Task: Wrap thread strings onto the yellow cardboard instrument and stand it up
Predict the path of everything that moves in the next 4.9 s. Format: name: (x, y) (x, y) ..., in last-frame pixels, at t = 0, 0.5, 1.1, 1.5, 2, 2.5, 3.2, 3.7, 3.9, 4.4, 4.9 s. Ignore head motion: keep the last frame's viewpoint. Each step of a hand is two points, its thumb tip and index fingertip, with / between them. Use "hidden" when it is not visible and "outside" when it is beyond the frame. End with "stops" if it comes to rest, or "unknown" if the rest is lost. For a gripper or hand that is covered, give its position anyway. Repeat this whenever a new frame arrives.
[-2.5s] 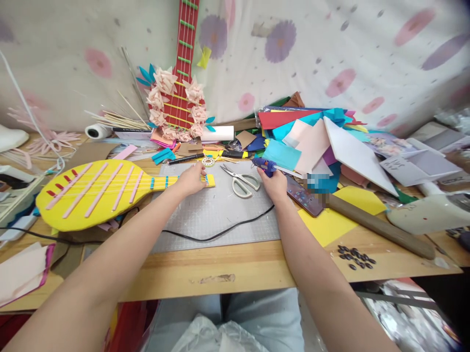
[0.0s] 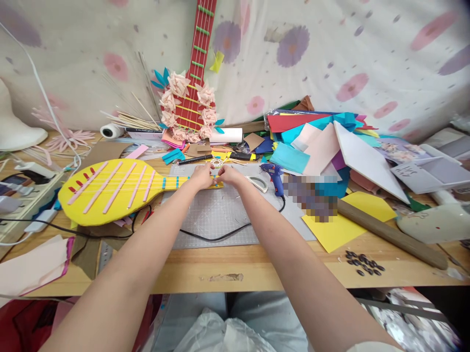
left hand: (215, 183)/(214, 170) (216, 184)/(209, 171) (216, 185)/(210, 171) (215, 185)/(208, 171) (211, 179)/(208, 168) (204, 191)/(219, 174) (204, 190)/(216, 178) (205, 189)/(214, 180) (204, 189)/(214, 179) (204, 189)/(214, 177) (205, 187)/(215, 176)
right hand: (216, 182)/(220, 175) (217, 178)/(216, 175) (215, 187)/(212, 172) (215, 187)/(212, 173) (214, 187)/(212, 173) (215, 187)/(214, 169) (226, 186)/(221, 174) (228, 182)/(225, 183) (230, 177)/(229, 179) (242, 163)/(240, 161) (241, 166)/(237, 163)

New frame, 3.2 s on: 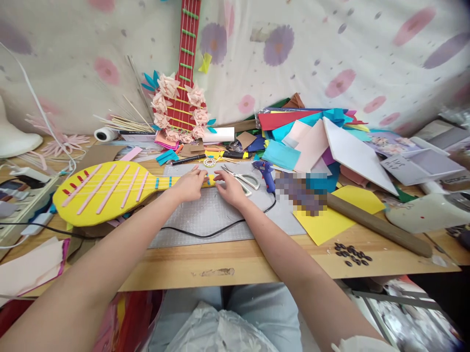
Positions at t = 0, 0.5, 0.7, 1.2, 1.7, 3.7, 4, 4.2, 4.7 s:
yellow cardboard string instrument: (119, 187) (119, 188) (117, 187) (118, 188) (117, 188) (177, 192) (177, 188) (191, 174) (199, 156)
left hand: (197, 189)/(208, 178) (197, 188)/(207, 179) (197, 189)/(207, 179) (197, 189)/(207, 177) (198, 187)/(208, 175) (203, 145)/(183, 132) unknown
right hand: (218, 185)/(213, 174) (221, 181)/(218, 182) (222, 176)/(222, 178) (234, 163)/(233, 161) (233, 166)/(230, 162) (196, 184)/(191, 184) (200, 182)/(197, 177) (216, 167)/(211, 162) (224, 145)/(223, 144)

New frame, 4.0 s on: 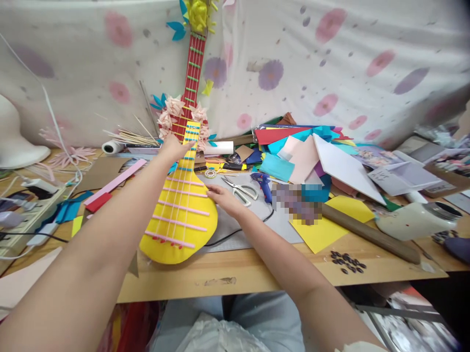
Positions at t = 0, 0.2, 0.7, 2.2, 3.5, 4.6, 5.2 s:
yellow cardboard string instrument: (181, 198) (195, 185) (202, 168) (208, 209) (183, 198) (186, 153) (129, 143)
right hand: (203, 193)/(200, 187) (218, 179)/(214, 174) (226, 159)/(224, 157) (228, 183)/(224, 187) (225, 180)/(223, 184) (214, 174)/(214, 176) unknown

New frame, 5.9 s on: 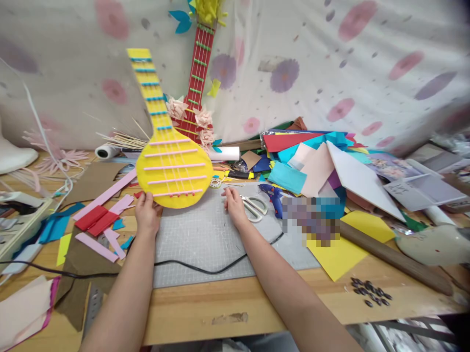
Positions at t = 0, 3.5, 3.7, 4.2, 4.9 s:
yellow cardboard string instrument: (172, 158) (199, 143) stops
large brown cardboard piece with curved cutout: (95, 182) (87, 185) (168, 230) (198, 236) (181, 199)
narrow brown cardboard scrap: hidden (109, 156) (192, 218) (221, 224) (225, 212)
left hand: (152, 190)/(153, 189) (67, 161)/(62, 157) (173, 205)/(169, 199) (202, 214)/(197, 204) (165, 192)/(164, 193)
right hand: (226, 188)/(224, 192) (227, 198)/(226, 193) (224, 197)/(220, 197) (224, 221)/(227, 204) (232, 210)/(230, 200)

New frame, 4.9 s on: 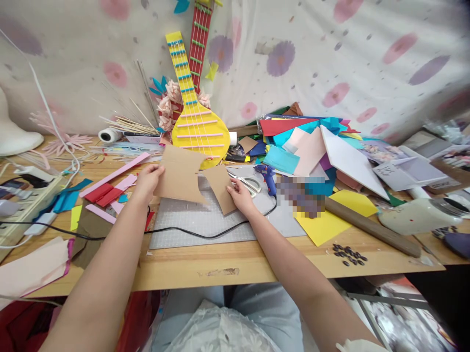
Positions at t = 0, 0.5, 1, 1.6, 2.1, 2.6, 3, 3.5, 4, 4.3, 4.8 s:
large brown cardboard piece with curved cutout: (180, 175) (151, 169) (193, 183) (215, 192) (206, 196) (206, 199) (209, 203) stops
narrow brown cardboard scrap: (221, 188) (205, 191) (179, 190) (147, 190) stops
steel ruler: (105, 270) (105, 270) (105, 270) (105, 270) (105, 270) (105, 270) (103, 282) (100, 298) (152, 217) (216, 184) (222, 183)
left hand: (166, 168)/(164, 170) (137, 176)/(141, 176) (171, 179)/(174, 173) (172, 193)/(154, 180) (191, 192)/(192, 186) (202, 198)/(205, 192) (178, 187)/(178, 183) (113, 175)/(115, 168) (128, 178)/(131, 173) (176, 181)/(179, 176) (207, 199)/(195, 174)
right hand: (227, 187)/(226, 179) (209, 187)/(205, 181) (210, 184)/(208, 178) (229, 190)/(229, 178) (217, 196)/(220, 185) (212, 200)/(216, 192) (219, 196)/(219, 192) (106, 313)/(95, 281) (199, 187)/(189, 186) (249, 182)/(251, 180) (249, 186)/(250, 181)

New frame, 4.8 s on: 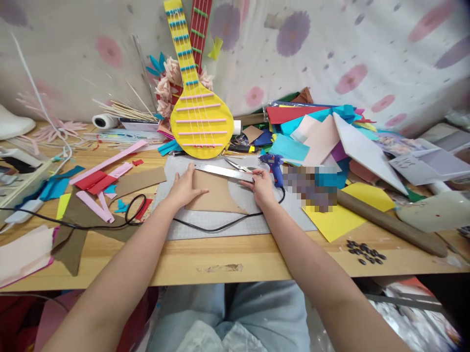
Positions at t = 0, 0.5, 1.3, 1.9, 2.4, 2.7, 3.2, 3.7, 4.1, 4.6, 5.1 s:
left hand: (207, 189)/(194, 162) (205, 189)/(198, 179) (211, 201)/(208, 183) (211, 201)/(209, 183) (204, 201)/(206, 187) (204, 202)/(206, 187) (204, 202)/(206, 188) (204, 202)/(206, 190) (205, 202)/(206, 190) (205, 202)/(206, 191) (191, 179)/(189, 161)
right hand: (253, 176)/(254, 171) (242, 180)/(243, 174) (223, 186)/(236, 180) (223, 186)/(236, 181) (223, 190)/(236, 184) (223, 190)/(236, 184) (223, 189)/(236, 183) (224, 188)/(236, 183) (224, 188)/(236, 183) (224, 187)/(236, 183) (228, 184)/(237, 184)

